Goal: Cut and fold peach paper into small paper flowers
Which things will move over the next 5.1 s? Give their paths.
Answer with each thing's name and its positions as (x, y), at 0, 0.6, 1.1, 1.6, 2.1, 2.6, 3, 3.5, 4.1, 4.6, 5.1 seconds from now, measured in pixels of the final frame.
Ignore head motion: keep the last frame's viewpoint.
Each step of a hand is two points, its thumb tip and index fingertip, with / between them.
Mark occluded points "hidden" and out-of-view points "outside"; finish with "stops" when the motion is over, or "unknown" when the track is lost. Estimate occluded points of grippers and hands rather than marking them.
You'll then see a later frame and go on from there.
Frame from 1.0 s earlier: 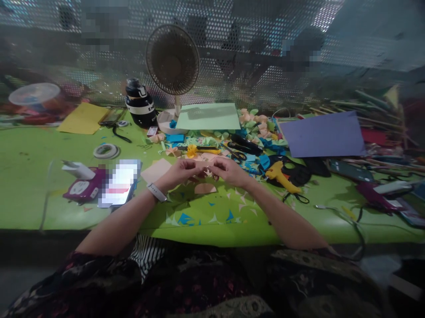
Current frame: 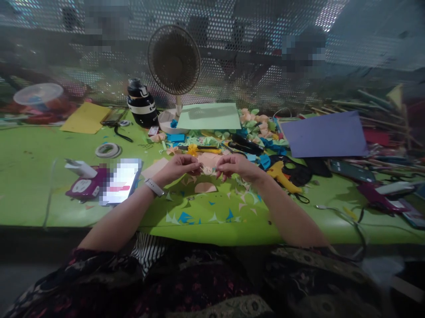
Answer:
left hand: (201, 165)/(199, 169) (200, 167)/(200, 169) (203, 161)/(200, 167) (205, 163)/(200, 171) (208, 166)/(207, 169) (208, 168)/(211, 170) (209, 167)/(211, 171) (208, 167)/(210, 170) (209, 169)/(208, 173) (212, 172)/(208, 181) (211, 172)/(206, 179)
right hand: (215, 169)/(216, 170) (208, 171)/(214, 174) (208, 168)/(211, 171) (208, 172)/(203, 172) (209, 165)/(207, 165) (210, 163)/(210, 166) (210, 164)/(209, 168) (209, 164)/(208, 168) (208, 162)/(215, 172) stops

